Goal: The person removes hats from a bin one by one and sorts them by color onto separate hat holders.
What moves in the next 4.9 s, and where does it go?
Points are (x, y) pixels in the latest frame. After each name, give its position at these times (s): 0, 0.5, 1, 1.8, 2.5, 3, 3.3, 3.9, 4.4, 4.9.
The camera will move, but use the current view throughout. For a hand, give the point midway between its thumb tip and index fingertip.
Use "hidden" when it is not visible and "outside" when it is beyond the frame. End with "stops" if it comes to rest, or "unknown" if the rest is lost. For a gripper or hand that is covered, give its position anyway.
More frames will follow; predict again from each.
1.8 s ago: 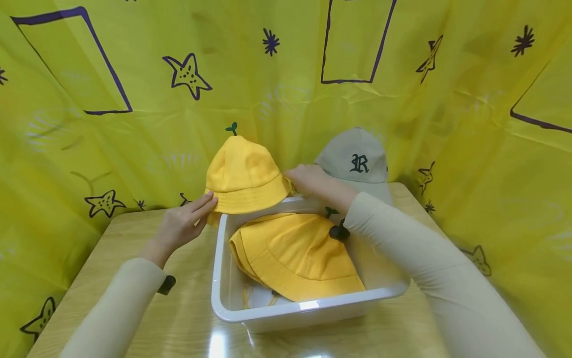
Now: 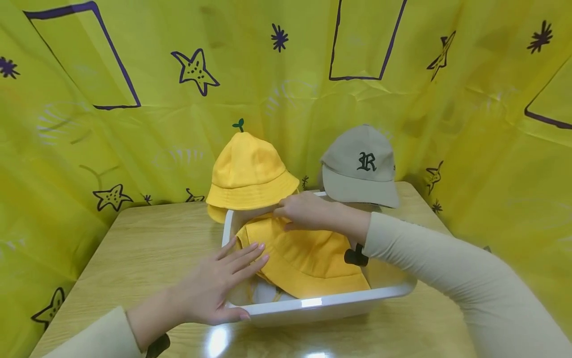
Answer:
yellow bucket hat with green sprout: (306, 259) (306, 259) (310, 262) (310, 251) (312, 244) (302, 238) (297, 230) (274, 202) (269, 161) (279, 165)
left hand: (263, 285) (267, 289) (268, 290) (265, 290) (265, 285) (271, 240) (278, 247) (254, 224) (253, 205) (265, 208)
right hand: (285, 226) (285, 234) (280, 242) (305, 225) (317, 217) (312, 208) (306, 201) (285, 156) (267, 192) (265, 202)

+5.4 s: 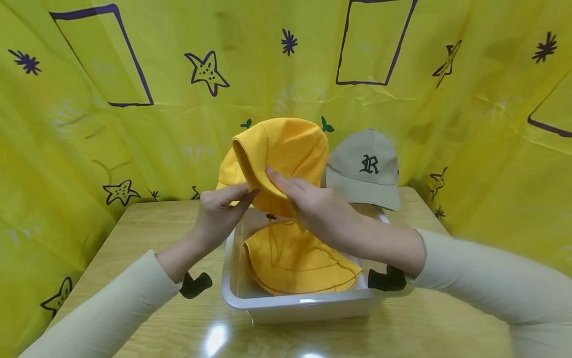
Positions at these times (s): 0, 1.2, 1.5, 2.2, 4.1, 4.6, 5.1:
yellow bucket hat with green sprout: (284, 159) (257, 125) (249, 97) (232, 77) (254, 169) stops
left hand: (262, 194) (207, 149) (191, 128) (176, 103) (218, 194) (230, 207) (249, 237)
right hand: (284, 186) (330, 126) (327, 99) (299, 79) (300, 173) (300, 174) (295, 179)

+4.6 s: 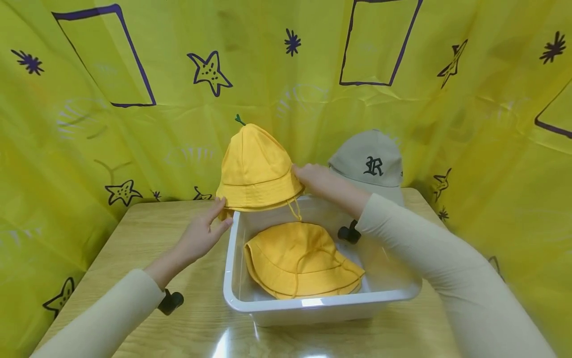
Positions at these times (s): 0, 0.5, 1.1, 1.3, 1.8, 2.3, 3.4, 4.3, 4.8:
yellow bucket hat with green sprout: (300, 262) (300, 262) (300, 262) (300, 262) (300, 262) (300, 267) (306, 259) (300, 216) (279, 185)
left hand: (232, 208) (252, 239) (262, 278) (264, 286) (263, 286) (263, 284) (254, 280) (269, 249) (264, 220)
right hand: (302, 175) (298, 180) (277, 225) (275, 236) (281, 252) (290, 253) (316, 234) (311, 183) (291, 172)

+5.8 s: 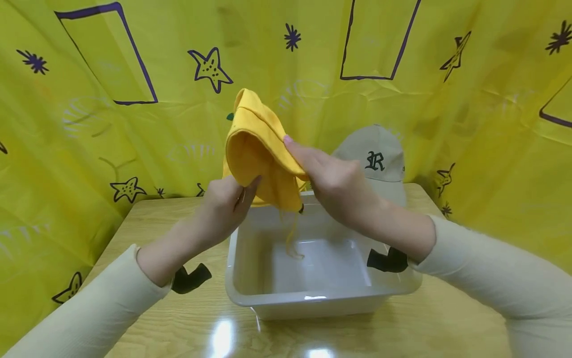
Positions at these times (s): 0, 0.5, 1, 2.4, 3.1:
yellow bucket hat with green sprout: (264, 149) (278, 101) (254, 91) (247, 123) (256, 154)
left hand: (263, 187) (241, 143) (194, 109) (209, 132) (220, 165)
right hand: (296, 152) (334, 97) (331, 81) (300, 122) (299, 152)

